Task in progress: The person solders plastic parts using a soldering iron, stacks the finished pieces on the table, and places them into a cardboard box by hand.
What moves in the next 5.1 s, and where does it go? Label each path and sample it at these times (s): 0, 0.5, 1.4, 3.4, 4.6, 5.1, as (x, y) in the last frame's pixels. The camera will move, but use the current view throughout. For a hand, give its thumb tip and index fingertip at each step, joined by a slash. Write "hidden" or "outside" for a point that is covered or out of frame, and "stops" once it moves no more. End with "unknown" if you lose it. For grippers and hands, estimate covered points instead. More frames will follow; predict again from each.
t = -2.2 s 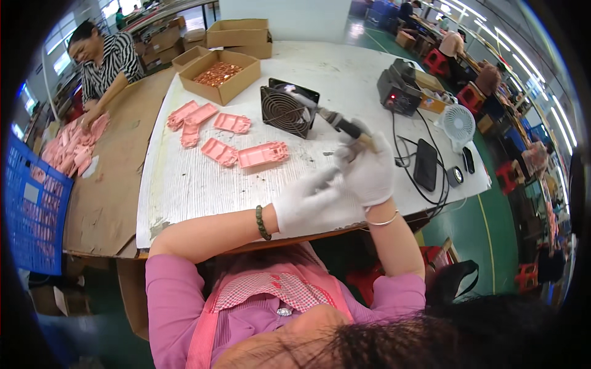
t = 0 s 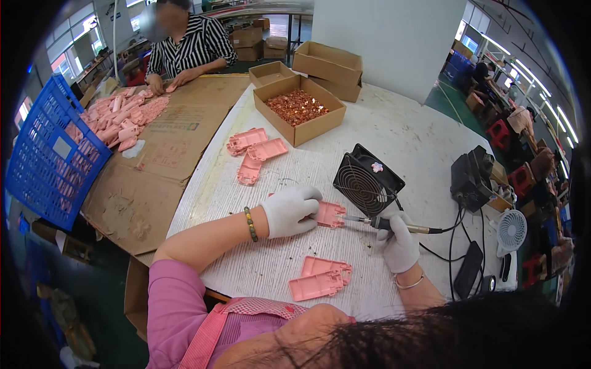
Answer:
pink plastic shell: (321, 213) (323, 215) (324, 212) hidden (328, 228) (328, 228)
pink plastic shell: hidden hidden hidden hidden (286, 218) (318, 216)

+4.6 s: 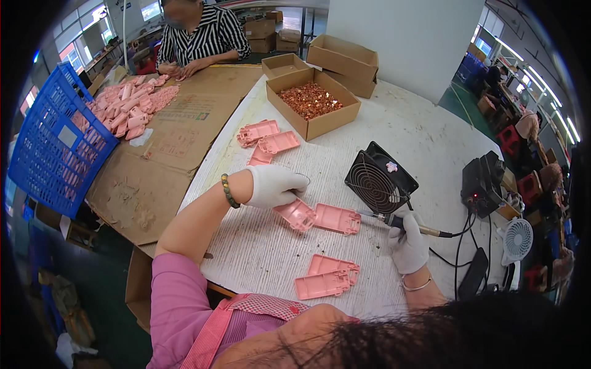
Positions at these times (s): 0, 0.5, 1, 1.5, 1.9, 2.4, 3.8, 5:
soldering iron: (397, 221) (397, 219) (392, 224) (383, 226) (381, 225) (382, 226) (399, 223) (388, 221)
pink plastic shell: (295, 213) (327, 213) (329, 214) (331, 216) (331, 215) (331, 216) (320, 249) (320, 249)
pink plastic shell: (279, 143) (279, 143) (279, 143) (279, 143) (279, 143) (279, 143) hidden (325, 208)
left hand: (290, 200)/(293, 198) (319, 201)/(322, 195) (316, 203)/(318, 199) (319, 204)/(319, 200) (319, 204)/(319, 200) (320, 204)/(320, 200) (308, 169)/(307, 158) (317, 199)/(316, 192)
right hand: (409, 215)/(401, 217) (410, 212)/(401, 214) (405, 218)/(393, 220) (396, 222)/(388, 222) (393, 222)/(386, 222) (396, 222)/(388, 221) (412, 218)/(397, 220) (400, 218)/(392, 219)

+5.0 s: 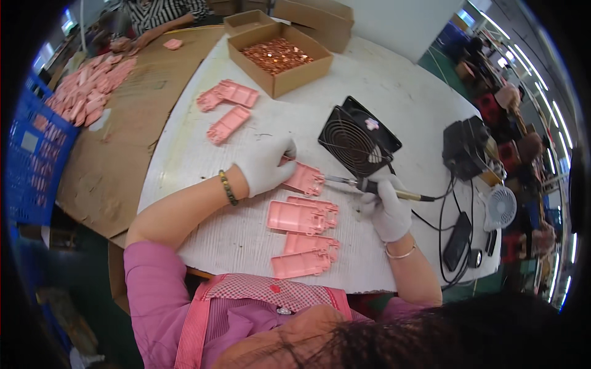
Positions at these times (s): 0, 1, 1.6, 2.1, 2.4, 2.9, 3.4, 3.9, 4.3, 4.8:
soldering iron: (368, 185) (364, 190) (359, 193) (367, 190) (369, 190) (373, 184) (376, 185) (367, 192) stops
pink plastic shell: (300, 177) (303, 181) (304, 181) (333, 198) stops
pink plastic shell: (228, 125) (228, 125) (228, 125) (239, 118) (245, 116) (272, 155) (294, 176) (302, 182) stops
left hand: (290, 164)/(289, 157) (292, 168)/(288, 160) (293, 168)/(291, 161) (257, 125)/(259, 120) (243, 118)/(243, 109) (275, 136)/(283, 121) (283, 161)/(281, 155) (291, 169)/(286, 161) stops
right hand: (382, 182)/(373, 182) (375, 187)/(368, 188) (371, 190)/(364, 190) (382, 186)/(374, 186) (382, 185)/(374, 184) (393, 178)/(381, 182) (390, 179)/(377, 183) (379, 188)/(372, 188) stops

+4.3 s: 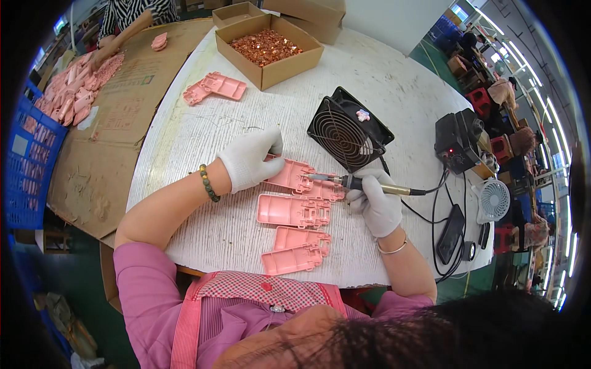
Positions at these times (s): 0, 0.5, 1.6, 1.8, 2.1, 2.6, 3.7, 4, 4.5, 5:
soldering iron: (354, 183) (354, 181) (358, 181) (375, 175) (375, 173) (375, 173) (363, 169) (373, 175) (358, 181) (355, 185)
pink plastic shell: (289, 174) (289, 174) (288, 175) (296, 181) (287, 211) (277, 218) stops
pink plastic shell: (225, 86) (225, 86) (225, 86) (225, 86) (225, 86) (227, 86) (276, 153) (293, 175) (290, 179) (291, 181)
left hand: (278, 161)/(273, 152) (280, 161)/(274, 153) (279, 162)/(275, 155) (287, 176)/(295, 165) (286, 210)/(301, 201) (244, 110)/(241, 102) (273, 140)/(281, 136) (293, 157)/(299, 156) (290, 168)/(290, 164) (288, 169)/(288, 165)
right hand: (366, 179)/(359, 179) (368, 178)/(359, 179) (372, 175)/(361, 177) (373, 180)/(370, 170) (368, 182)/(371, 166) (393, 168)/(375, 165) (389, 165)/(372, 163) (393, 169)/(377, 167) (370, 176)/(363, 177) (368, 179)/(361, 180)

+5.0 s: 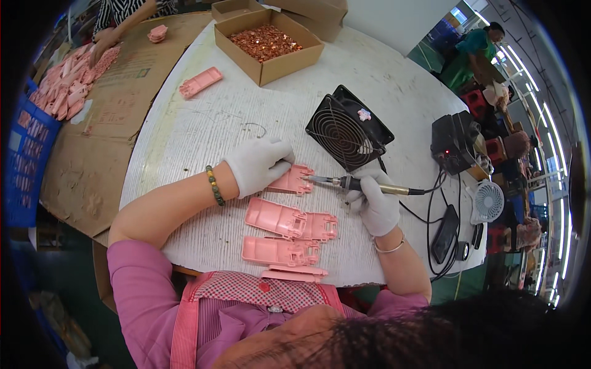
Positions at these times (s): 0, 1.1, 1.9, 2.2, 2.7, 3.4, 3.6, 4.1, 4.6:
soldering iron: (352, 184) (349, 184) (359, 178) (365, 179) (361, 175) (361, 177) (357, 179) stops
pink plastic shell: (200, 82) (200, 82) (200, 82) (215, 86) (229, 105) (285, 172) (288, 170) (290, 171) hidden
left hand: (285, 166)/(285, 162) (284, 166)/(285, 162) (214, 80)/(210, 71) (221, 86)/(221, 83) (228, 92)/(237, 75) (274, 156)/(269, 150) stops
right hand: (365, 178)/(357, 179) (361, 180)/(353, 180) (372, 174)/(363, 176) (379, 172)/(371, 175) (380, 168)/(370, 171) (370, 177)/(365, 175) (374, 174)/(363, 175) (367, 176)/(358, 175) (366, 176)/(358, 175)

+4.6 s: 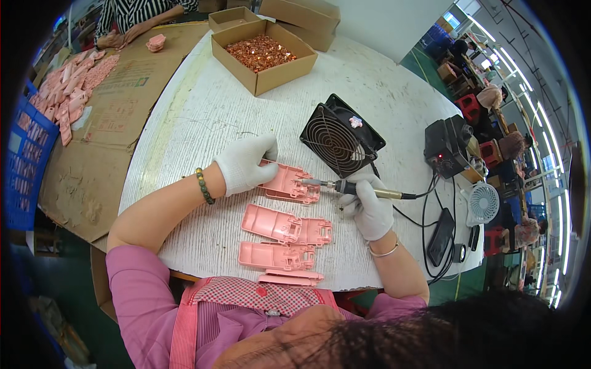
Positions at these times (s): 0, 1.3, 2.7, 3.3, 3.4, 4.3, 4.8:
soldering iron: (347, 187) (360, 178) (358, 180) (352, 180) (352, 180) (349, 181) (347, 184)
pink plastic shell: (290, 193) (294, 204) (216, 222) stops
pink plastic shell: hidden (290, 193) (225, 247) stops
pink plastic shell: hidden hidden (272, 129) (289, 171) stops
right hand: (360, 183)/(352, 182) (358, 187)/(360, 176) (372, 175)/(357, 176) (366, 176)/(357, 177) (364, 177)/(356, 177) (362, 178)/(352, 178) (359, 180)/(350, 180)

